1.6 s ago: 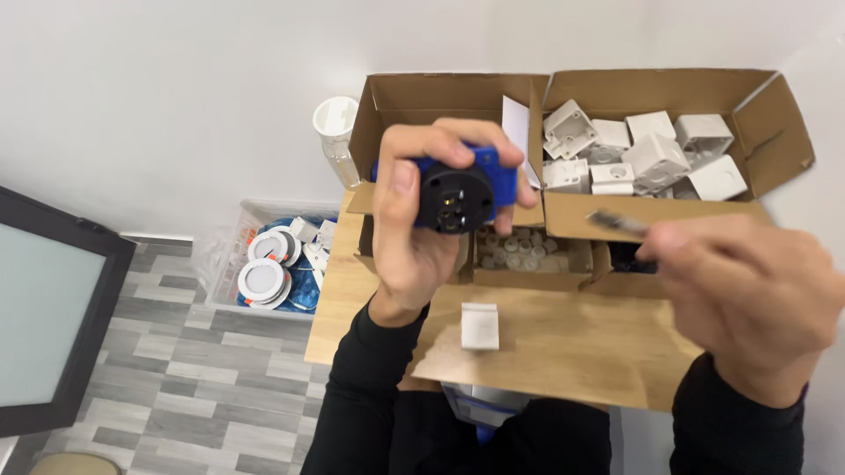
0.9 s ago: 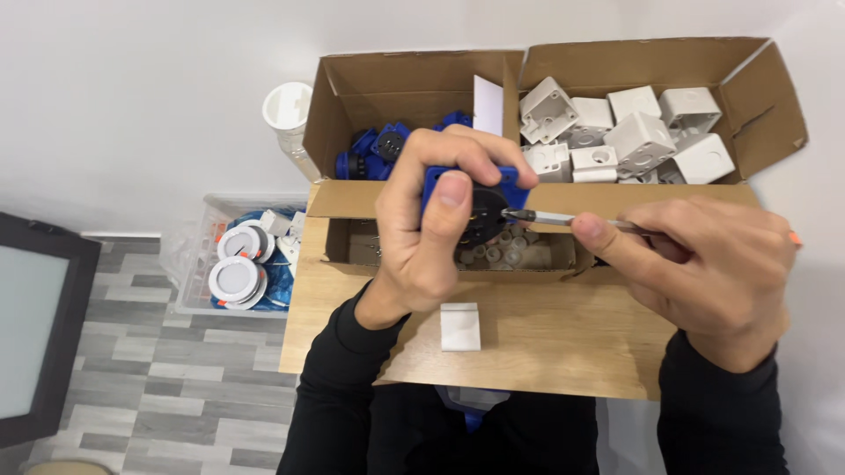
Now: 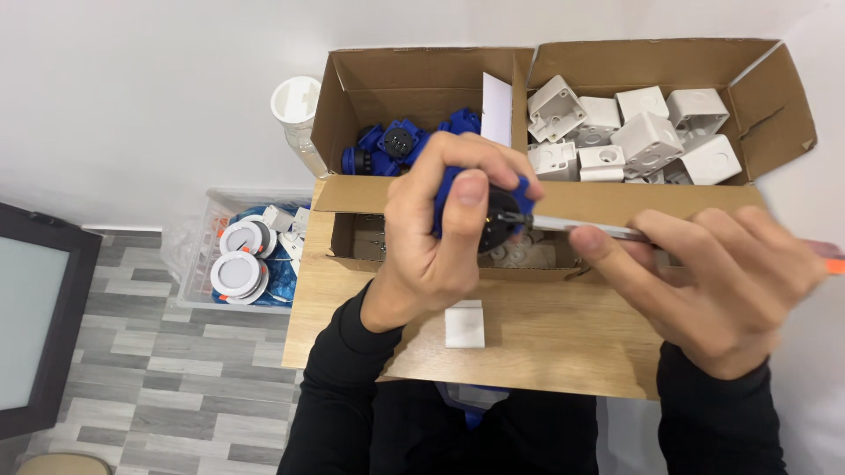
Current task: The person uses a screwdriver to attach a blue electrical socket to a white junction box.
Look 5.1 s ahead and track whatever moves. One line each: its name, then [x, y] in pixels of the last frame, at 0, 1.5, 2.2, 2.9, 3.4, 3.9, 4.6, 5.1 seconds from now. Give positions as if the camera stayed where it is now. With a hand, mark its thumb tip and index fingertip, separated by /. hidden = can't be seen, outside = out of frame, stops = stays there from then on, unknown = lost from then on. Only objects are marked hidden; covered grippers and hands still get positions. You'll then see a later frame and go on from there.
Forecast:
blue electrical socket with hinged lid: [488, 208] [486, 206] [470, 190] [471, 207] [476, 205] [459, 195] [357, 139] [377, 160]
orange-handled screwdriver: [654, 237] [625, 235] [600, 224] [630, 244] [628, 242] [591, 233] [782, 136] [757, 160]
left hand: [476, 173]/[508, 182] [467, 170]/[518, 182] [444, 152]/[492, 168] [427, 189]/[486, 171] [438, 179]/[493, 175] [424, 185]/[475, 169] [393, 176]/[348, 74] [414, 190]/[362, 119]
right hand: [636, 227]/[580, 232] [653, 209]/[559, 228] [586, 194]/[537, 206] [632, 210]/[563, 232] [565, 223]/[543, 230] [583, 203]/[518, 216] [766, 147]/[792, 97] [731, 157]/[752, 115]

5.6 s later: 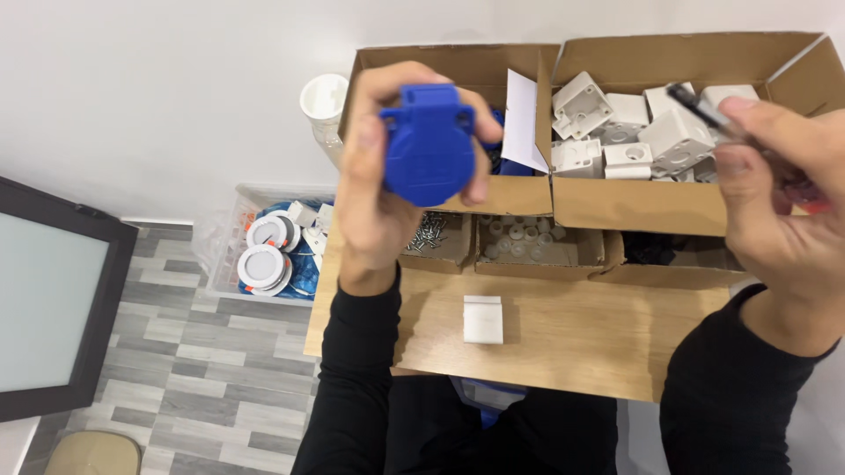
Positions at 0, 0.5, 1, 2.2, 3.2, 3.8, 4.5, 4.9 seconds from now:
blue electrical socket with hinged lid: [428, 145] [537, 164] [536, 162] [538, 165] [553, 174] [551, 185] [555, 184] [560, 183]
orange-handled screwdriver: [746, 142] [665, 214] [633, 226] [630, 232] [622, 234] [674, 219] [702, 120] [695, 117]
left hand: [381, 127]/[436, 98] [500, 139]/[580, 105] [496, 140]/[575, 103] [500, 143]/[580, 105] [525, 158]/[591, 110] [525, 142]/[595, 132] [526, 128]/[604, 127] [530, 128]/[602, 126]
right hand: [727, 150]/[746, 102] [577, 215]/[623, 147] [545, 214]/[595, 159] [552, 223]/[590, 166] [554, 214]/[586, 170] [606, 230]/[606, 175] [690, 120]/[581, 158] [687, 121]/[577, 162]

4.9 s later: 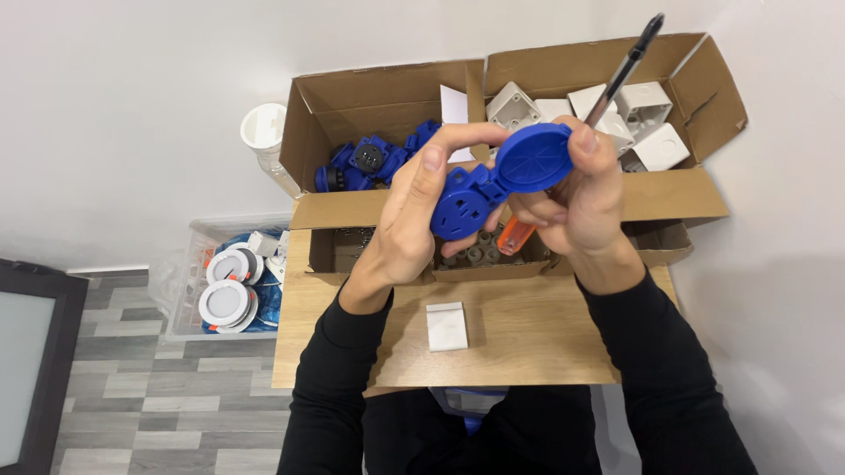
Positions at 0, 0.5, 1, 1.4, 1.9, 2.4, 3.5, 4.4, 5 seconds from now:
blue electrical socket with hinged lid: [481, 195] [476, 193] [469, 189] [472, 189] [471, 193] [470, 195] [479, 201] [479, 190] [473, 167]
orange-handled screwdriver: [588, 125] [589, 141] [572, 170] [559, 190] [551, 207] [549, 208] [557, 214] [636, 187] [577, 197]
left hand: [437, 150]/[510, 139] [434, 155]/[506, 136] [431, 154]/[503, 130] [427, 157]/[502, 133] [433, 164]/[504, 130] [438, 164]/[504, 131] [451, 177]/[502, 130] [518, 230]/[474, 124] [488, 193]/[474, 127]
right hand: [580, 129]/[497, 174] [578, 157]/[522, 159] [516, 220]/[510, 149] [480, 233]/[504, 150] [459, 247]/[506, 152] [457, 247]/[503, 153] [471, 250]/[513, 159] [569, 190]/[553, 130] [508, 180]/[516, 145]

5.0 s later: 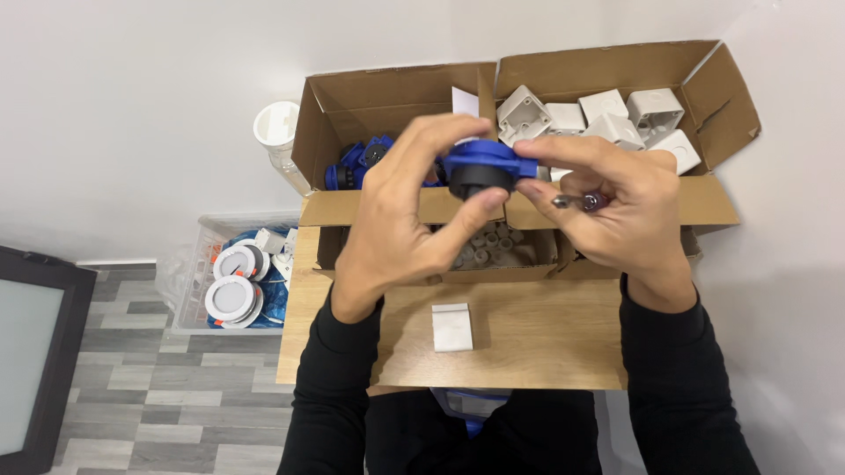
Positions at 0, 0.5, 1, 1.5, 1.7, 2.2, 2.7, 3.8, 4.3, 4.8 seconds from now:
blue electrical socket with hinged lid: [486, 169] [390, 126] [395, 139] [401, 162] [401, 162] hidden hidden hidden hidden hidden
orange-handled screwdriver: [588, 202] [518, 291] [489, 314] [487, 306] [491, 282] [553, 246] [555, 278] [570, 203] [573, 175] [567, 172]
white junction box: [452, 327] [452, 327] [447, 334] [446, 326] [448, 293] [488, 225] [503, 249] [513, 216] [527, 207] [528, 206]
left hand: [500, 195]/[488, 129] [401, 149]/[409, 91] [431, 150]/[385, 133] [429, 160]/[413, 138] [435, 161]/[423, 139] [467, 209]/[494, 159] [458, 254]/[509, 189] [512, 265]/[525, 164] [521, 249]/[525, 160] [518, 249]/[521, 164]
right hand: [519, 183]/[528, 148] [475, 323]/[447, 278] [467, 365]/[442, 309] [468, 345]/[447, 307] [464, 331]/[431, 276] [503, 281]/[517, 202] [490, 282]/[508, 212] [532, 238]/[516, 125] [500, 231]/[501, 125] [496, 234]/[493, 131]

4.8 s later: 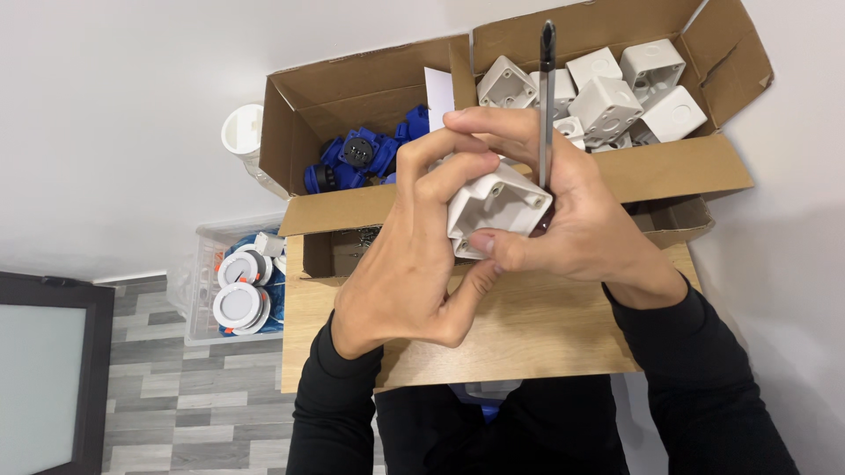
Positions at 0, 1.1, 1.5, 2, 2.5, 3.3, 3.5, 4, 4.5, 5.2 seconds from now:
left hand: [498, 252]/[489, 158] [492, 258]/[484, 165] [489, 254]/[486, 166] [483, 254]/[485, 167] stops
right hand: [470, 238]/[456, 121] [471, 243]/[450, 125] [464, 244]/[451, 124] [463, 241]/[449, 128] [458, 248]/[453, 131] [459, 250]/[456, 132] [461, 248]/[456, 129] [459, 251]/[453, 132] stops

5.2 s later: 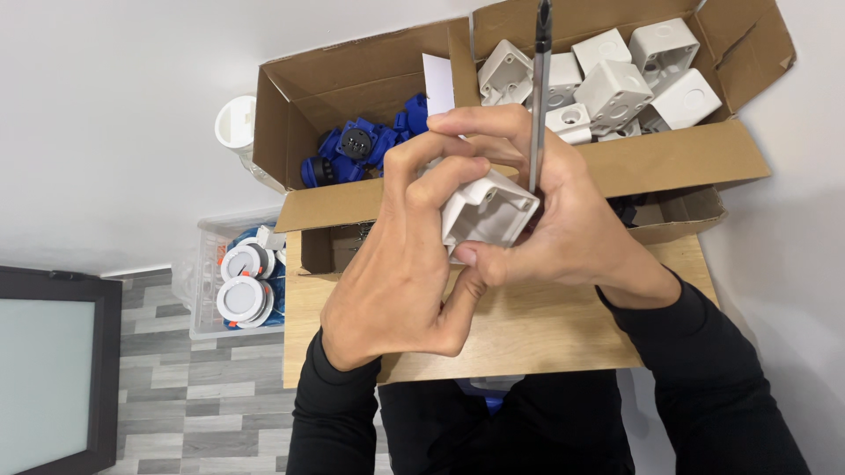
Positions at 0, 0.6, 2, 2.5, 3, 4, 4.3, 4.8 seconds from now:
orange-handled screwdriver: [536, 156] [534, 156] [534, 173] stops
white junction box: [488, 214] [489, 213] [475, 215] stops
left hand: [478, 254]/[476, 163] [470, 254]/[478, 165] [484, 261]/[461, 160] stops
right hand: [454, 256]/[444, 121] [459, 252]/[441, 127] [455, 252]/[424, 128] [445, 256]/[422, 128] [447, 246]/[419, 132] [448, 245]/[421, 135] [450, 243]/[423, 135] [456, 233]/[423, 136]

